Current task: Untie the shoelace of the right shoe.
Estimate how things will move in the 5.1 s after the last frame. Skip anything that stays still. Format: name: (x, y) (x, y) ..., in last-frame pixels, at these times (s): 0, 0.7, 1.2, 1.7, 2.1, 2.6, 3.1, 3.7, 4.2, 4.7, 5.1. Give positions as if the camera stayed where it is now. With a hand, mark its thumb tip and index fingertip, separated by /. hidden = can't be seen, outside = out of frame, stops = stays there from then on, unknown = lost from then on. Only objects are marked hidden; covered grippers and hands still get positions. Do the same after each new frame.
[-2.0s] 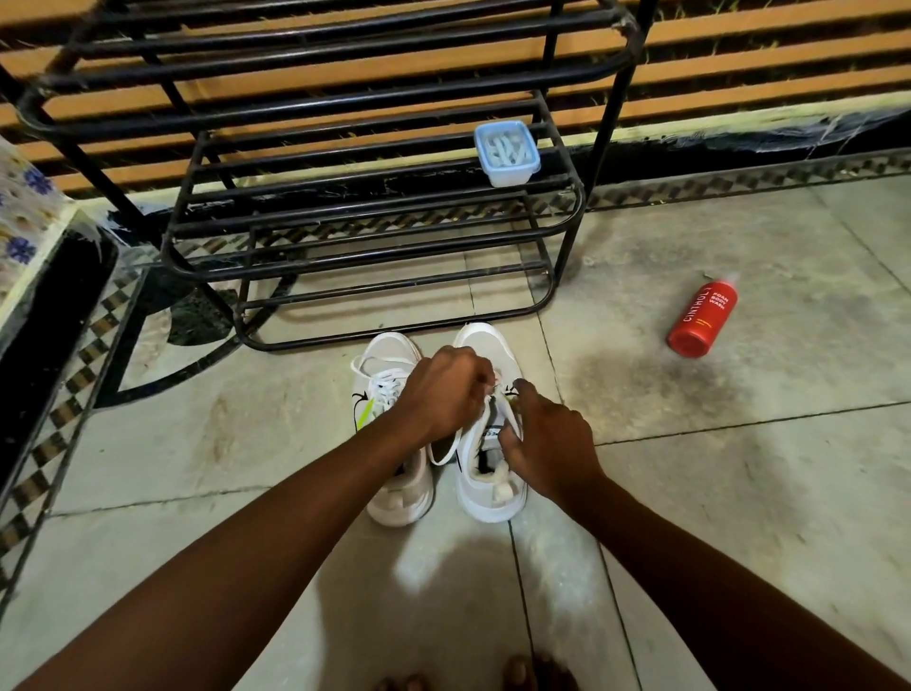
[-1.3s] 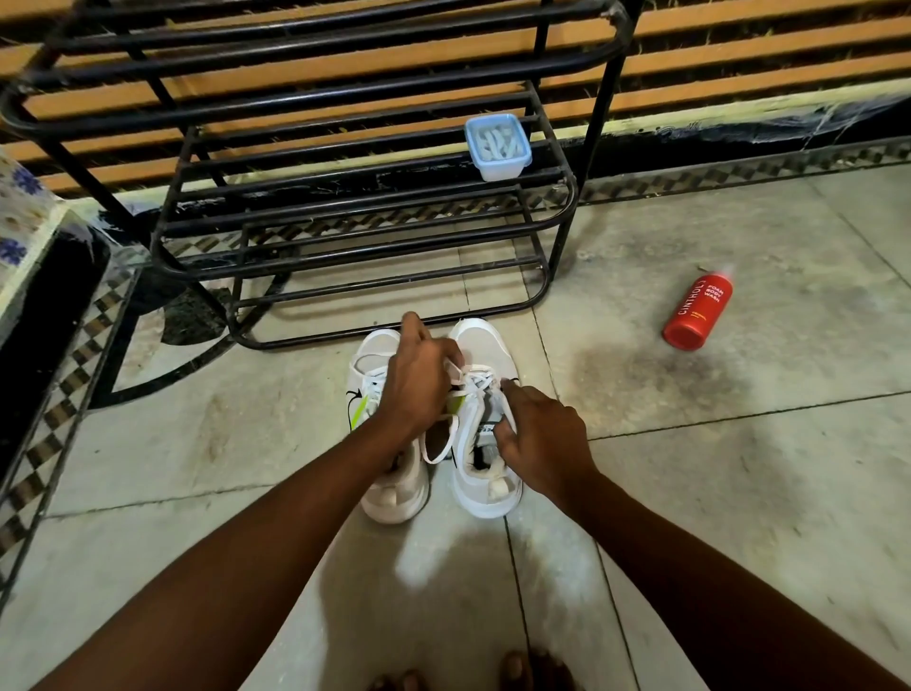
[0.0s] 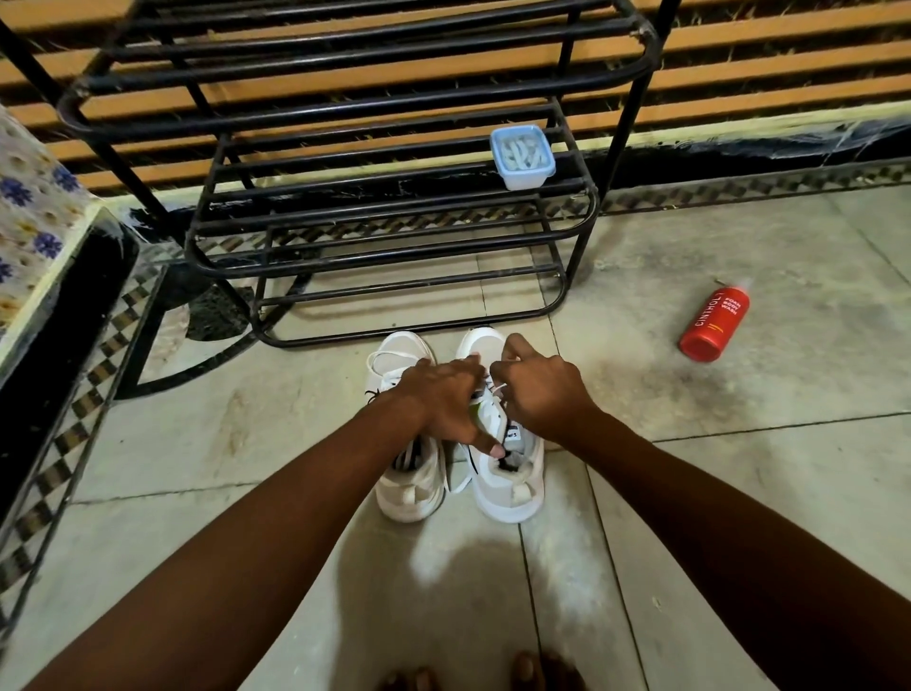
white shoelace: (491, 390) (494, 390) (505, 388) (519, 392) (506, 387) (501, 386) (509, 384) (502, 387) (517, 385) stops
right hand: (503, 389)/(499, 377) (502, 385)/(510, 385) (514, 382)/(525, 393) (544, 375)/(553, 390) (517, 384)/(524, 395) (535, 399)/(527, 393) (549, 341)/(540, 356) (510, 391)/(526, 389) (564, 370)/(592, 375) (577, 378)/(578, 386) (565, 415)/(570, 404)

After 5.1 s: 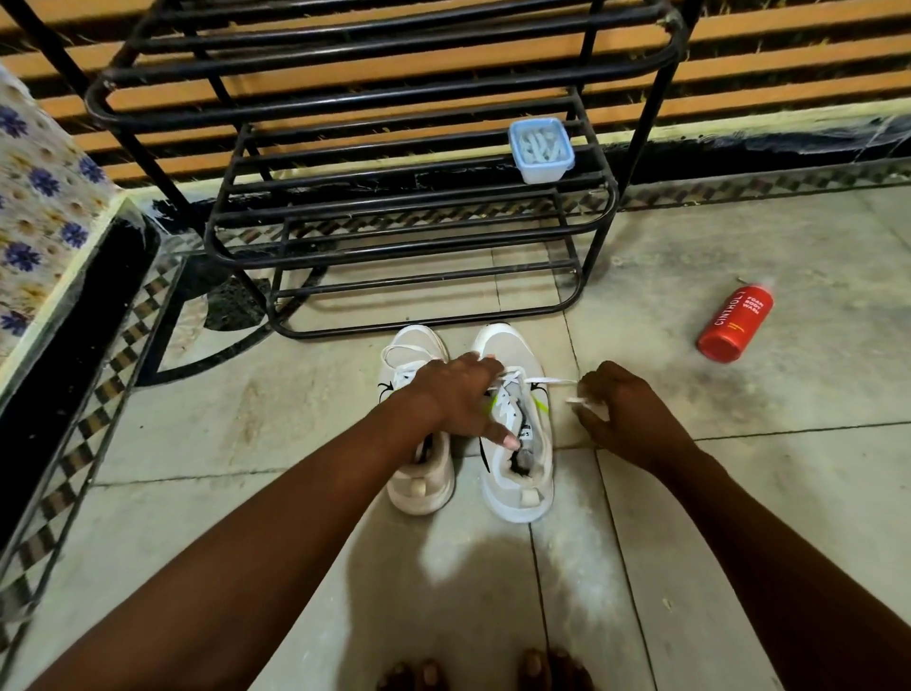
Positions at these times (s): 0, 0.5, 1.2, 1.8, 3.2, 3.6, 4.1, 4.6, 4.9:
white shoelace: (527, 380) (520, 379) (517, 382) (511, 378) (526, 386) (530, 385) (510, 382) (488, 370) (495, 376)
left hand: (519, 442)/(498, 372) (510, 378)/(506, 371) (496, 367)/(490, 358) (497, 356)/(497, 373) (502, 379)/(498, 373) (485, 381)/(488, 357) (491, 391)/(491, 387) (429, 307)/(453, 297) (465, 356)/(482, 353)
right hand: (578, 411)/(583, 400) (523, 424)/(533, 395) (528, 417)/(533, 398) (525, 420)/(534, 399) (516, 420)/(527, 410) (520, 420)/(530, 405) (516, 418)/(534, 401) (539, 440)/(542, 413) (538, 430)/(540, 416)

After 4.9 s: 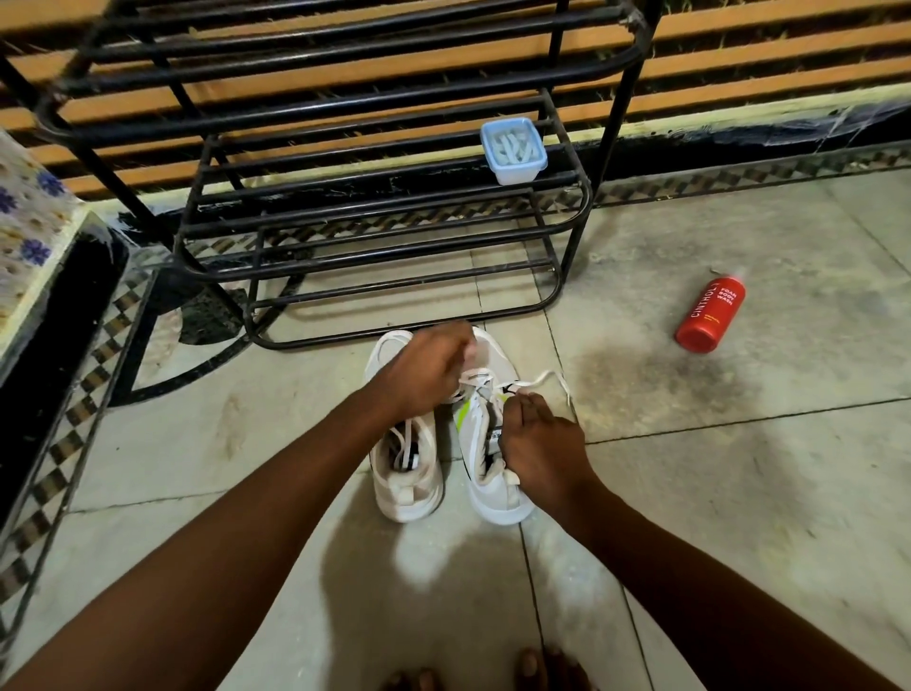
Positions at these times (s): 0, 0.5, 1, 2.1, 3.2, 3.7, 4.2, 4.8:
white shoelace: (480, 379) (465, 366) (479, 379) (484, 379) (463, 385) (483, 382) stops
left hand: (449, 361)/(465, 357) (428, 318)/(438, 314) (449, 384)/(457, 377) (473, 382)/(479, 384) (420, 334)/(417, 338) (476, 411)/(472, 376) (481, 418)/(472, 361) (481, 420)/(472, 356)
right hand: (524, 431)/(526, 416) (532, 426)/(531, 417) (504, 411)/(528, 418) (501, 419)/(521, 412) (506, 419)/(510, 380) (493, 388)/(481, 381) (483, 385)/(489, 396) (500, 394)/(487, 388)

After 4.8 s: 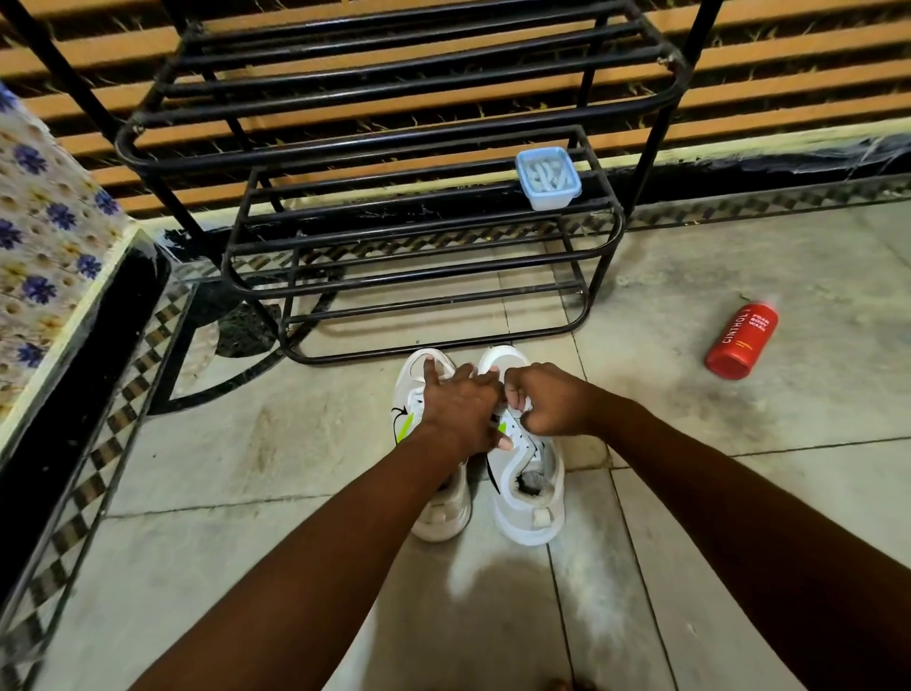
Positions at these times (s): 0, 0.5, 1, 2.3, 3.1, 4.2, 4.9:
white shoelace: (510, 405) (525, 397) (537, 402) (544, 399) (547, 376) (535, 395) (540, 397)
left hand: (509, 440)/(500, 376) (510, 442)/(502, 378) (512, 443)/(499, 375) (500, 430)/(498, 368) (506, 437)/(495, 368) (509, 444)/(507, 386) (511, 443)/(516, 393)
right hand: (529, 415)/(517, 409) (538, 395)/(550, 406) (556, 413)/(569, 422) (555, 364)/(552, 369) (593, 363)/(570, 346) (534, 395)/(565, 405) (553, 391)/(571, 403)

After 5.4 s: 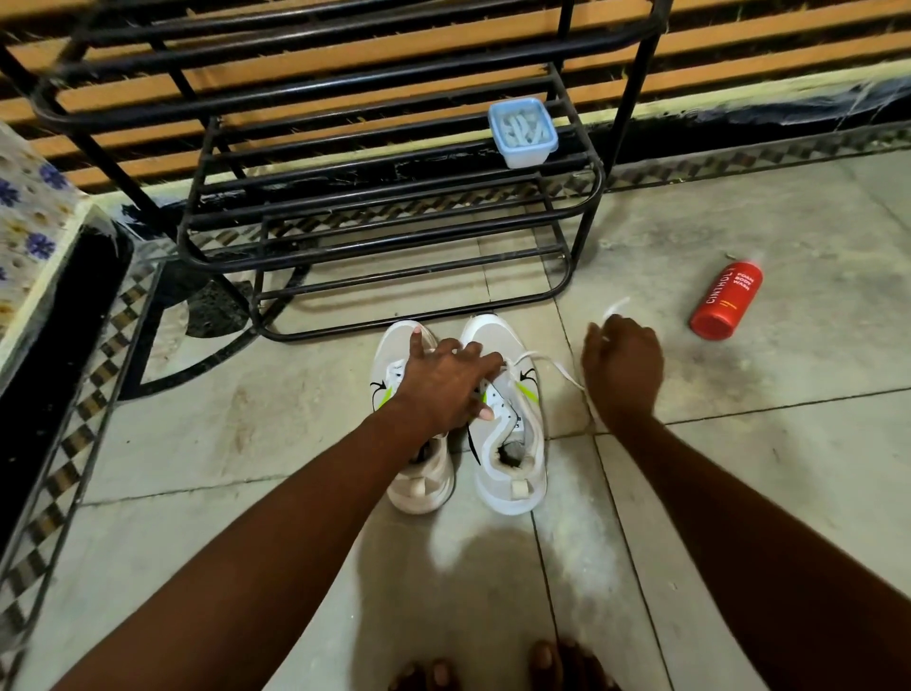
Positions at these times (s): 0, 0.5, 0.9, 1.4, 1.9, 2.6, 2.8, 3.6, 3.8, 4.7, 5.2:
white shoelace: (548, 362) (503, 364) (497, 367) (484, 335) (493, 366) (473, 354) (465, 339) (489, 361) stops
left hand: (492, 413)/(496, 363) (462, 370)/(481, 356) (472, 357)/(477, 366) (467, 242)/(476, 262) (466, 369)/(464, 356) (444, 265)/(457, 293) (453, 218)/(466, 256) (467, 359)/(471, 358) (470, 334)/(470, 345) (472, 368)/(470, 359) (487, 360)/(491, 358)
right hand: (596, 332)/(603, 351) (543, 378)/(550, 374) (510, 405)/(515, 384) (515, 403)/(516, 387) (509, 404)/(515, 388) (512, 407)/(515, 387) (511, 406)/(515, 387) (506, 404)/(514, 392) (506, 405)/(516, 394) (513, 414)/(519, 393) (512, 412)/(518, 397)

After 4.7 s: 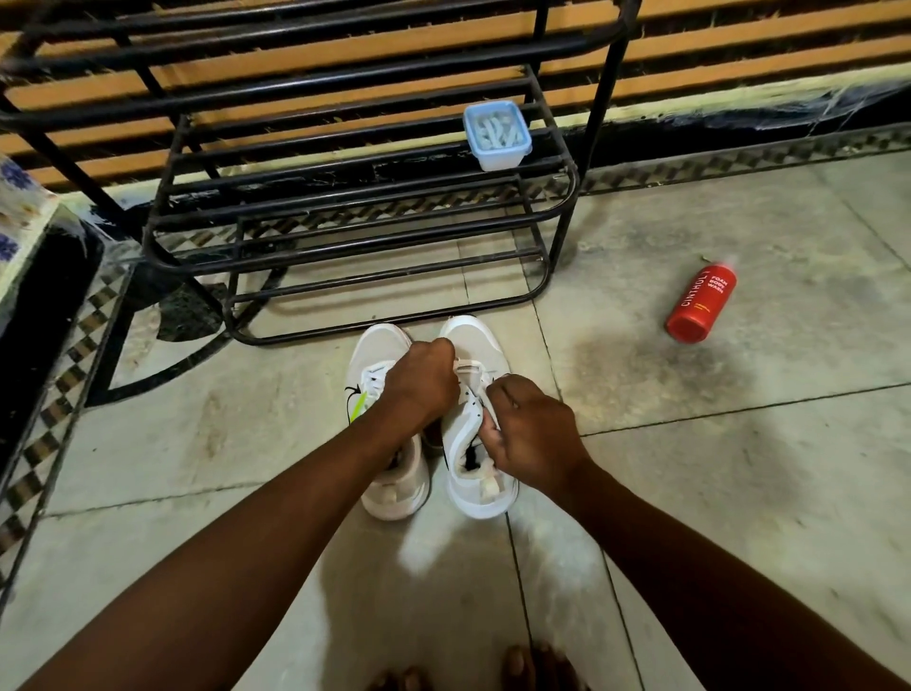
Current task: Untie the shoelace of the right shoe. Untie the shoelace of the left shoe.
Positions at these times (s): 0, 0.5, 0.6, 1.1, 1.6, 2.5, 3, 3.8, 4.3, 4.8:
white shoelace: (468, 369) (466, 364) (460, 362) (459, 364) (430, 304) (533, 306) (596, 343) (599, 382) (608, 371) (608, 371)
left hand: (447, 372)/(445, 363) (461, 364)/(465, 362) (452, 363)/(456, 345) (448, 357)/(438, 361) (441, 289)/(443, 297) (518, 299)/(526, 315) (583, 325)/(604, 319) (592, 396)/(579, 403) (554, 392)/(573, 379) (479, 422)/(472, 423)
right hand: (487, 418)/(494, 397) (486, 416)/(493, 401) (487, 415)/(494, 399) (490, 416)/(494, 399) (487, 370)/(489, 353) (576, 270)/(578, 266) (639, 348)/(631, 332) (628, 425)/(627, 429) (628, 410)/(633, 393) (501, 427)/(510, 402)

